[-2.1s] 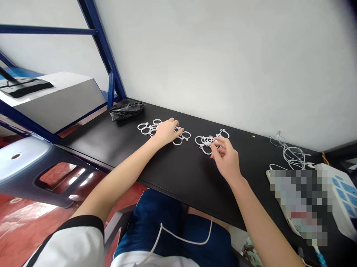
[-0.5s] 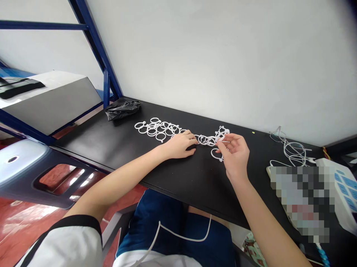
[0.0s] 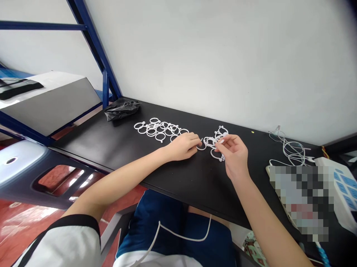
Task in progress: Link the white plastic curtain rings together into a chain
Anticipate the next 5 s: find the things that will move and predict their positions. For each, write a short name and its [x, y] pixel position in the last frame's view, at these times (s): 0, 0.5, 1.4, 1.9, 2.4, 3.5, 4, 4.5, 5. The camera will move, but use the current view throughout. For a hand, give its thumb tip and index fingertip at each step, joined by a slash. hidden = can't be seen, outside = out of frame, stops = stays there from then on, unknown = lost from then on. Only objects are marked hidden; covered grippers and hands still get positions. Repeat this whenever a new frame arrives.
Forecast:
white plastic curtain ring: [219, 139] [206, 142] [208, 136] [208, 140] [208, 142] [204, 143] [200, 144] [201, 144] [202, 147]
left hand: [196, 146]/[201, 148] [203, 149]/[198, 152] [203, 145]/[206, 140] [201, 142]/[204, 137] [206, 152]/[207, 139] [205, 151]/[210, 143] [212, 160]/[214, 143] [213, 162]/[210, 140] [210, 166]/[212, 139]
right hand: [215, 143]/[224, 141] [206, 148]/[209, 143] [221, 138]/[220, 133] [221, 138]/[219, 134] [201, 150]/[209, 150] [211, 146]/[212, 143] [211, 152]/[211, 148] [211, 155]/[213, 149] [213, 155]/[216, 151]

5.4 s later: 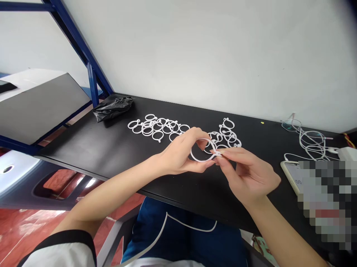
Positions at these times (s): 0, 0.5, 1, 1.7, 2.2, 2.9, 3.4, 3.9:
left hand: [216, 165]/[212, 145] [216, 164]/[208, 146] [217, 163]/[207, 148] [217, 163]/[207, 148] [212, 162]/[205, 149] [213, 163]/[205, 149] [213, 158]/[207, 150] [207, 146]/[200, 137]
right hand: [217, 160]/[221, 154] [218, 163]/[216, 170] [211, 163]/[213, 169] [215, 160]/[214, 165] [214, 160]/[206, 162] [216, 161]/[207, 164] [215, 159]/[209, 166] [202, 153]/[205, 164]

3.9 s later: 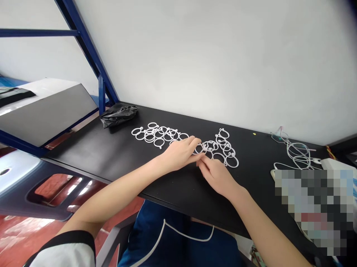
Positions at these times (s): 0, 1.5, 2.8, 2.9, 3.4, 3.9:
white plastic curtain ring: hidden hidden [208, 149] [208, 149] [223, 142] [229, 141]
left hand: [204, 153]/[198, 144] [196, 153]/[196, 154] [201, 150]/[199, 149] [202, 150]/[199, 150] [205, 153]/[201, 153] [204, 153]/[201, 154]
right hand: [199, 159]/[202, 169] [197, 162]/[206, 172] [209, 151]/[212, 145] [208, 152]/[209, 149] [221, 143]/[221, 149] [223, 140]/[228, 151]

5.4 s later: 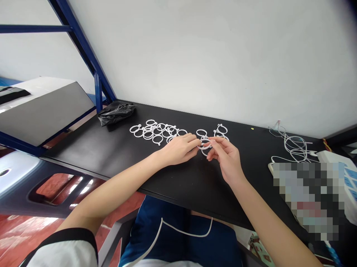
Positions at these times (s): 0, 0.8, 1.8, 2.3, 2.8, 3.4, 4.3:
white plastic curtain ring: [205, 143] [206, 143] [201, 149] [200, 147] [195, 144] [198, 150] [202, 152]
left hand: [197, 146]/[198, 148] [201, 149]/[202, 146] [206, 156]/[206, 145] [208, 151]/[207, 147] [205, 146]/[202, 146] [209, 159]/[207, 147] [212, 168]/[208, 147]
right hand: [211, 139]/[208, 139] [212, 139]/[210, 143] [208, 144]/[206, 149] [208, 143]/[205, 147] [208, 146]/[207, 144] [211, 155]/[212, 149] [217, 160]/[218, 151]

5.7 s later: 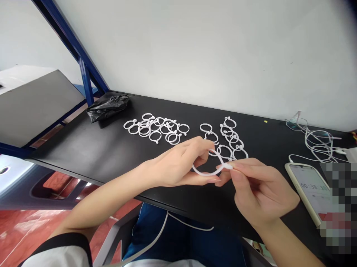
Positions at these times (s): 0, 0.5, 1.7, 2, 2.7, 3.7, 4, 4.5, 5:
white plastic curtain ring: [208, 162] [207, 164] [206, 164] [207, 163] [207, 162] [209, 151] [197, 135] [171, 122] hidden
white plastic curtain ring: [206, 128] [206, 128] [206, 128] [206, 128] [206, 128] [206, 128] [206, 128] [206, 128] [212, 131]
left hand: [222, 187]/[218, 157] [223, 188]/[218, 157] [223, 194]/[218, 155] [222, 192]/[217, 154] [224, 184]/[219, 151] [211, 156]/[215, 148] [202, 145]/[209, 138] [174, 125]/[174, 116] [178, 124]/[180, 119]
right hand: [227, 171]/[231, 167] [225, 172]/[228, 167] [221, 170]/[225, 168] [221, 171]/[226, 169] [221, 168]/[223, 165] [212, 165]/[210, 163] [210, 158]/[209, 151] [206, 140]/[206, 138] [212, 140]/[207, 137]

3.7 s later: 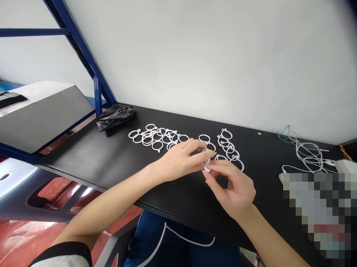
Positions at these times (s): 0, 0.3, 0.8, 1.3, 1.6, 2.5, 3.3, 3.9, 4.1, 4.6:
white plastic curtain ring: [205, 159] [195, 145] [172, 132] hidden hidden hidden hidden hidden hidden hidden
white plastic curtain ring: [204, 138] [204, 138] [204, 138] [209, 142] [210, 147] [206, 143] [195, 149] stops
left hand: [207, 164]/[211, 157] [200, 154]/[206, 147] [175, 135]/[175, 127] [178, 134]/[180, 130] [189, 142]/[192, 139] [197, 151]/[202, 140] [200, 155]/[200, 145] stops
right hand: [209, 172]/[206, 169] [206, 165]/[205, 159] [204, 150]/[204, 148] [210, 149]/[205, 147] [217, 149]/[211, 151] [215, 148]/[211, 149] [206, 153]/[204, 154] stops

